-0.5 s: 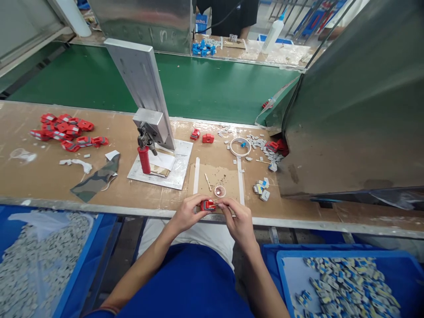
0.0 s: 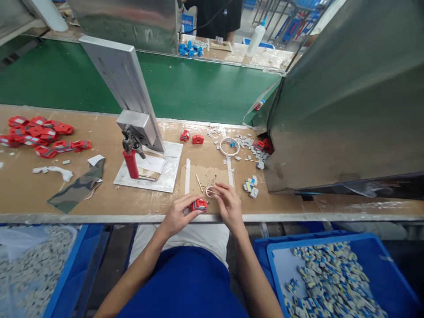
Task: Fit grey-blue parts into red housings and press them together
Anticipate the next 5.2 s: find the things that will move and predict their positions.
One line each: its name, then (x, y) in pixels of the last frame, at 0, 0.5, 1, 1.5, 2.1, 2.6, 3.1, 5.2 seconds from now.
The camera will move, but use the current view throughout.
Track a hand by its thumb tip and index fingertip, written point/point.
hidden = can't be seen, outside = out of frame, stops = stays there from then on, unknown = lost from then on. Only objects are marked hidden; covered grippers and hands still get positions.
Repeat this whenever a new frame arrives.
red toy housing: (199, 205) (196, 206) (202, 208) (202, 211) (210, 218) (204, 220) (212, 223) (198, 213)
grey-blue toy part: (248, 186) (245, 189) (215, 208) (210, 210) (212, 206) (210, 209) (226, 213) (218, 207)
left hand: (201, 212)/(203, 197) (195, 211)/(198, 194) (203, 215)/(207, 200) (208, 215)/(209, 204) (208, 221)/(214, 197) (201, 226)/(208, 199) (200, 229)/(210, 199) (197, 211)/(200, 196)
right hand: (220, 194)/(216, 188) (243, 189)/(241, 191) (217, 210)/(219, 206) (210, 213)/(209, 206) (211, 222)/(218, 199) (203, 229)/(212, 204) (210, 237)/(218, 198) (195, 219)/(202, 192)

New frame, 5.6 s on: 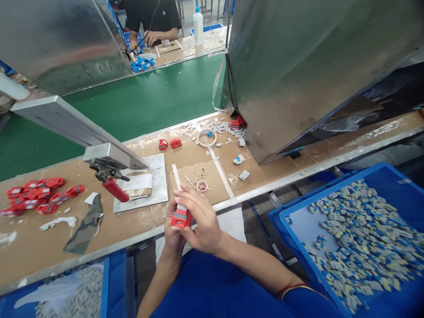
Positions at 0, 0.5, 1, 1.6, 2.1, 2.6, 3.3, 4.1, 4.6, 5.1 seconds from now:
red toy housing: (180, 218) (174, 229) (193, 240) hidden hidden (145, 241) (150, 242) hidden (157, 96) (158, 106)
grey-blue toy part: (182, 208) (184, 215) (195, 221) (195, 213) (170, 218) (165, 221) (167, 221) (173, 121) (162, 105) (160, 101)
right hand: (172, 228)/(172, 200) (181, 229)/(182, 203) (184, 235)/(185, 204) (191, 227)/(192, 197) (194, 229)/(194, 199) (202, 236)/(199, 204) (210, 234)/(203, 203) (226, 183)/(222, 174) (222, 181)/(216, 183) (220, 183)/(217, 186)

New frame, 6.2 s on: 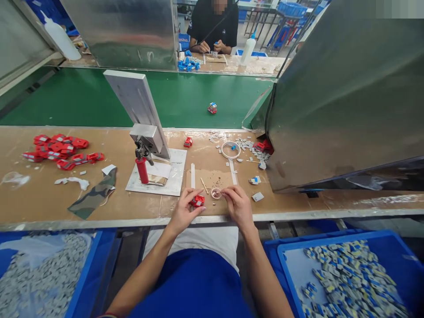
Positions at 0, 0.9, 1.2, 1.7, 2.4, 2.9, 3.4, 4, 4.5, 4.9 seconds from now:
red toy housing: (197, 201) (198, 198) (202, 203) (201, 207) (200, 207) (201, 208) (199, 207) (197, 206) (206, 212) (204, 212)
grey-blue toy part: (258, 197) (258, 197) (258, 197) (258, 197) (258, 197) (258, 197) (258, 197) (258, 196) (248, 206) (215, 211)
thin wooden applicator stick: (221, 193) (226, 191) (225, 191) (211, 203) (209, 202) (212, 205) (223, 196) (221, 193) stops
left hand: (204, 207)/(204, 190) (196, 201)/(199, 189) (206, 211)/(205, 193) (203, 213)/(207, 198) (202, 214)/(207, 200) (202, 214)/(207, 201) (201, 213)/(206, 199) (197, 210)/(201, 201) (205, 218)/(209, 207) (206, 219)/(210, 207)
right hand: (224, 192)/(218, 193) (231, 188)/(227, 190) (231, 189)/(228, 190) (217, 202)/(212, 203) (212, 201)/(207, 203) (217, 203)/(211, 206) (228, 195)/(225, 196) (253, 192)/(263, 192) (244, 208)/(249, 205) (214, 212)/(218, 213)

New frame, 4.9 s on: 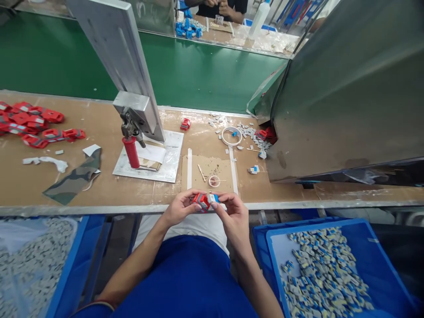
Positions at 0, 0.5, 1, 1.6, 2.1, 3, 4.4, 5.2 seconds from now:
red toy housing: (202, 201) (202, 201) (201, 202) (203, 204) (202, 204) (190, 202) (188, 197) (179, 194)
grey-blue toy part: (213, 200) (211, 200) (209, 199) (206, 195) (205, 194) (196, 194) (193, 190) (184, 188)
left hand: (203, 208)/(207, 196) (205, 207)/(210, 196) (202, 203)/(208, 196) (202, 210)/(207, 188) (201, 207)/(205, 191) (181, 209)/(194, 188) (182, 197)/(191, 184) (177, 191)/(187, 181)
right hand: (213, 202)/(216, 202) (209, 201)/(211, 202) (210, 203)/(209, 202) (204, 207)/(209, 190) (204, 207)/(207, 193) (178, 206)/(191, 181) (178, 198)/(189, 179) (173, 193)/(182, 175)

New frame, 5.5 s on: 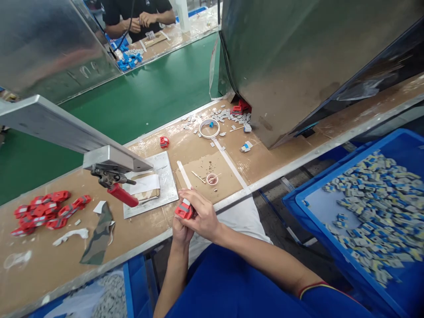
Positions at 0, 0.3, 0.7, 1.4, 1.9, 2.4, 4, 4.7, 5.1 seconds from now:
red toy housing: (184, 211) (183, 213) (181, 213) (177, 215) (178, 216) (179, 240) (165, 95) (158, 96) (158, 96)
grey-blue toy part: (186, 202) (185, 204) (182, 205) (176, 207) (177, 208) (176, 231) (161, 88) (151, 89) (151, 89)
red toy housing: (164, 142) (164, 142) (164, 142) (164, 142) (164, 142) (164, 142) hidden (185, 154) (195, 196)
left hand: (179, 211)/(188, 195) (180, 212)/(188, 192) (183, 210)/(190, 192) (183, 213)/(190, 194) (182, 212)/(189, 191) (171, 229)/(194, 200) (166, 103)/(160, 103) (185, 160)/(178, 145) (199, 201)/(194, 188)
right hand: (176, 215)/(176, 194) (176, 217)/(176, 196) (176, 216)/(177, 198) (176, 219)/(176, 196) (177, 218)/(175, 195) (183, 235)/(176, 210) unknown

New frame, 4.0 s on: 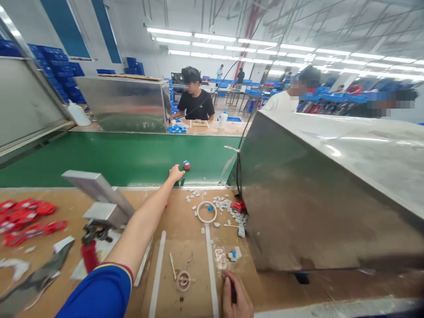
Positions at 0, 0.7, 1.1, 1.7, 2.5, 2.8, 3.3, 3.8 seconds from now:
red toy housing: (187, 168) (174, 194) stops
grey-blue toy part: (186, 163) (171, 193) stops
red toy housing: hidden (164, 248) (145, 315) (156, 316) outside stops
thin wooden applicator stick: (189, 280) (189, 280) (189, 280) (189, 283) (178, 306) stops
left hand: (184, 171)/(181, 168) (169, 245)/(172, 224) (155, 314)/(161, 285) outside/(170, 298) outside/(173, 304) stops

